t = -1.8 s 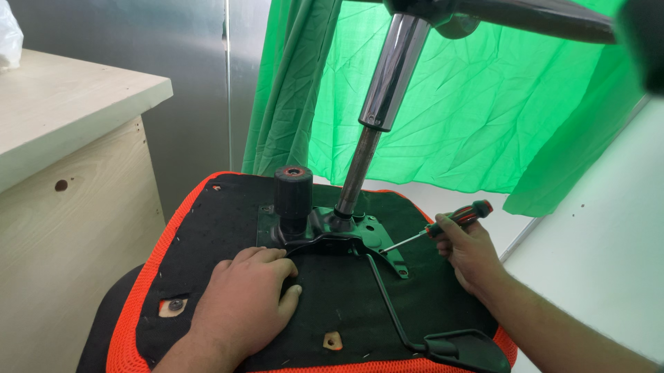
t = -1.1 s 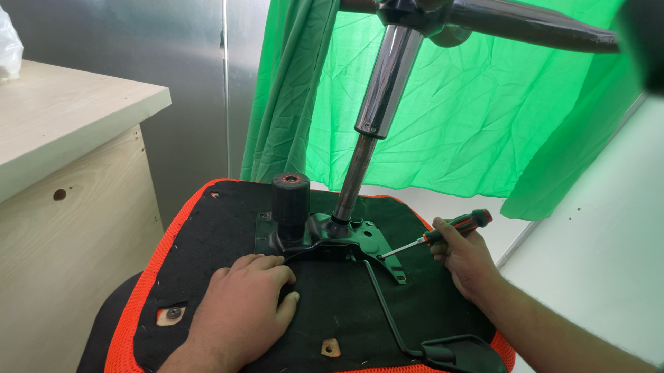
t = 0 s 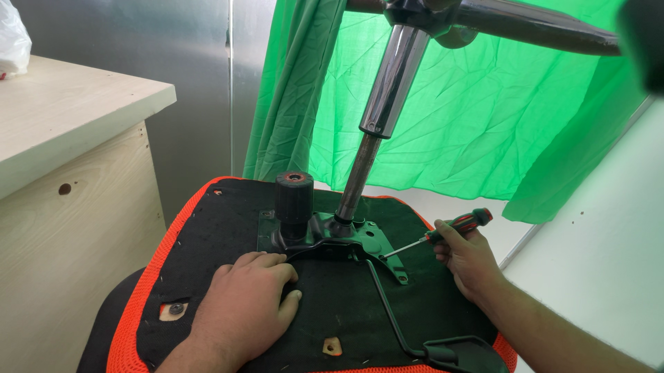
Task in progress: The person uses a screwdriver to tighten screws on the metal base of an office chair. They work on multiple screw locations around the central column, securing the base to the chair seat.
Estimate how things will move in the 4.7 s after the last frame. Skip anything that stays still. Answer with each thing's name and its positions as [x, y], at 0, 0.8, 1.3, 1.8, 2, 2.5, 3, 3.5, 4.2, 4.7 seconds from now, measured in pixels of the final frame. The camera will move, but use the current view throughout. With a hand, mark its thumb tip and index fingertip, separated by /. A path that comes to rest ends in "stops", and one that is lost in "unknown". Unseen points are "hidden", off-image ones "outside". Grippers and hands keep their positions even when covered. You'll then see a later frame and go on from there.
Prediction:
right hand: [441, 223]/[442, 228] [447, 231]/[443, 222] [453, 230]/[444, 224] [454, 231]/[444, 223] [444, 223]/[440, 229] [446, 229]/[443, 225] [451, 232]/[442, 223] [456, 230]/[444, 223] [450, 233]/[441, 225] [450, 234]/[442, 224]

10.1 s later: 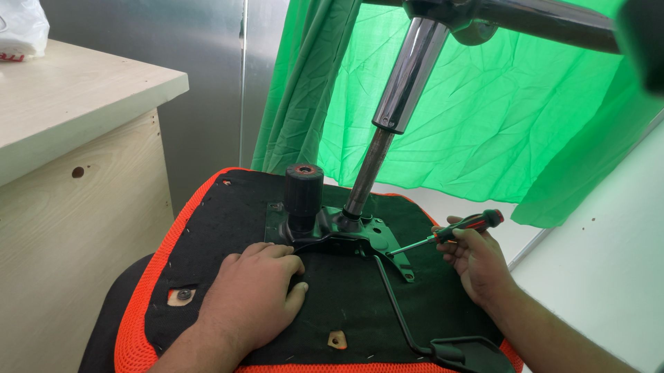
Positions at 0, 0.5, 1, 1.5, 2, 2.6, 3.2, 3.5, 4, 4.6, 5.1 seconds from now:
right hand: [462, 229]/[450, 220] [456, 225]/[451, 223] [454, 225]/[452, 229] [453, 224]/[449, 229] [459, 224]/[457, 221] [460, 222]/[453, 221] [456, 225]/[455, 221] [449, 222]/[456, 224] [452, 223]/[454, 227] [458, 234]/[455, 223] [452, 229]/[451, 228]

